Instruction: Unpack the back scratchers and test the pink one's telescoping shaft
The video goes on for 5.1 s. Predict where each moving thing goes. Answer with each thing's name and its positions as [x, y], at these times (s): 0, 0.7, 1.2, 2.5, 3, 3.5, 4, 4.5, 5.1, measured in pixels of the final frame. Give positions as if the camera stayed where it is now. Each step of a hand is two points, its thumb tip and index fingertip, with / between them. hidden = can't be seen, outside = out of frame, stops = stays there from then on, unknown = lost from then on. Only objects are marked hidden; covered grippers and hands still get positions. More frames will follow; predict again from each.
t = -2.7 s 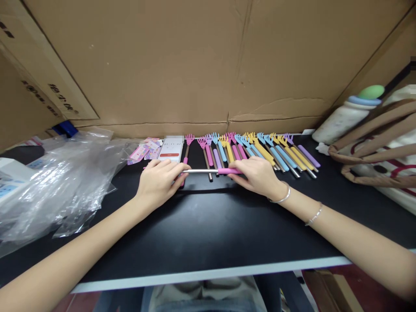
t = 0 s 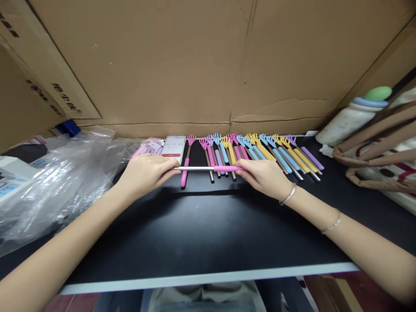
pink telescoping back scratcher: [205, 168] [204, 175] [204, 179] [207, 176] [207, 169] stops
left hand: [179, 170]/[173, 168] [181, 173]/[174, 171] [186, 179]/[177, 178] [186, 179]/[181, 178] [178, 171]/[173, 171] [178, 171]/[173, 172] [180, 173]/[177, 172] [179, 173]/[181, 171] [181, 173]/[181, 172]
right hand: [237, 171]/[238, 171] [231, 177]/[232, 187] [231, 180]/[231, 187] [234, 178]/[238, 174] [239, 171]/[247, 170] [238, 171]/[244, 169] [236, 173]/[240, 171] [235, 171]/[233, 174] [236, 172]/[235, 174]

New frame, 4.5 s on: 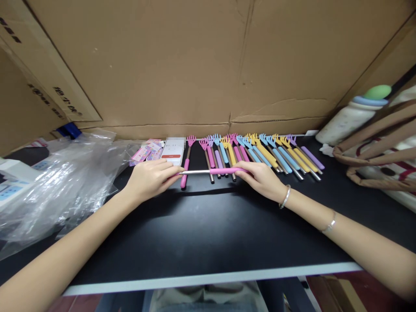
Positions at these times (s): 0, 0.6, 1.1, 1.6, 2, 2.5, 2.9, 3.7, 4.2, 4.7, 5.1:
pink telescoping back scratcher: [206, 172] [206, 172] [208, 174] [209, 176] [209, 173] [206, 175] [206, 178] [206, 180] [209, 176] [209, 178] [209, 181]
left hand: [179, 173]/[181, 171] [181, 174]/[181, 173] [183, 178]/[182, 177] [183, 180]/[184, 179] [182, 179]/[182, 178] [180, 177]/[179, 175] [181, 179]/[180, 177] [182, 180]/[181, 178] [186, 179]/[186, 177] stops
right hand: [235, 171]/[233, 174] [235, 173]/[234, 174] [237, 175]/[236, 169] [240, 175]/[237, 170] [238, 171]/[235, 168] [234, 172]/[233, 171] [232, 174]/[229, 176] [227, 185]/[227, 181] [232, 177]/[230, 174] [231, 179]/[229, 178] [230, 179]/[229, 184]

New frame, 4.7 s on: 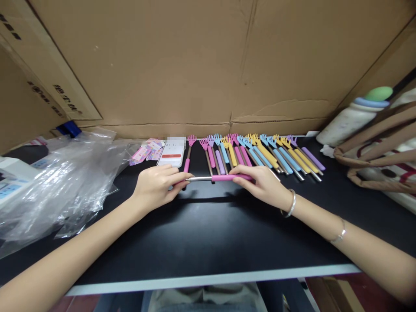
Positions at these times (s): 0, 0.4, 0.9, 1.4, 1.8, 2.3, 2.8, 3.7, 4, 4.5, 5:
left hand: [187, 179]/[189, 176] [187, 181]/[190, 178] [187, 184]/[190, 180] [188, 181]/[189, 177] [182, 174]/[180, 171] [182, 174]/[178, 175] [182, 176]/[181, 176] [186, 179]/[184, 179] [187, 178]/[183, 178] [188, 181]/[178, 183] [188, 179]/[180, 182]
right hand: [232, 179]/[229, 178] [231, 180]/[230, 184] [228, 182]/[230, 192] [231, 185]/[230, 183] [234, 178]/[243, 178] [232, 181]/[238, 185] [233, 177]/[236, 185] [233, 179]/[231, 188] [232, 180]/[231, 183] stops

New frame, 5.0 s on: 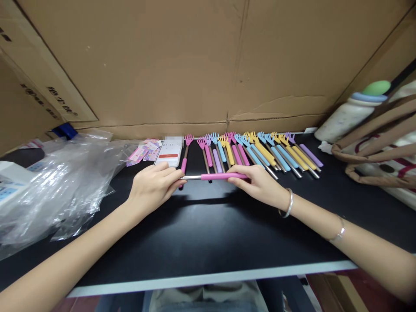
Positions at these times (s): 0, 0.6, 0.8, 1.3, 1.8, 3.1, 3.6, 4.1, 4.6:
pink telescoping back scratcher: [204, 177] [204, 180] [205, 181] [205, 180] [205, 180] [210, 191] [208, 184] [208, 191] [209, 193]
left hand: [184, 178]/[176, 181] [185, 181]/[176, 183] [186, 182]/[178, 184] [187, 182]/[179, 184] [185, 180]/[181, 180] [195, 191]/[197, 188] [187, 187]/[184, 185] [182, 195]/[184, 192] [180, 201]/[183, 190]
right hand: [227, 180]/[226, 180] [226, 182]/[231, 192] [226, 182]/[229, 189] [228, 182]/[232, 181] [228, 180]/[235, 186] [218, 192]/[217, 188] [229, 186]/[229, 182] [235, 193]/[236, 189] [236, 194]/[239, 189]

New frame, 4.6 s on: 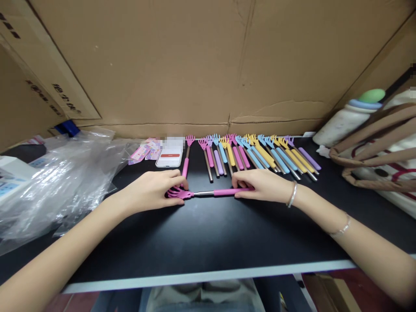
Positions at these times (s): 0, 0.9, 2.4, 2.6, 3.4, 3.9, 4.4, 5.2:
right hand: [237, 194]/[240, 190] [248, 201]/[246, 193] [246, 199]/[245, 193] stops

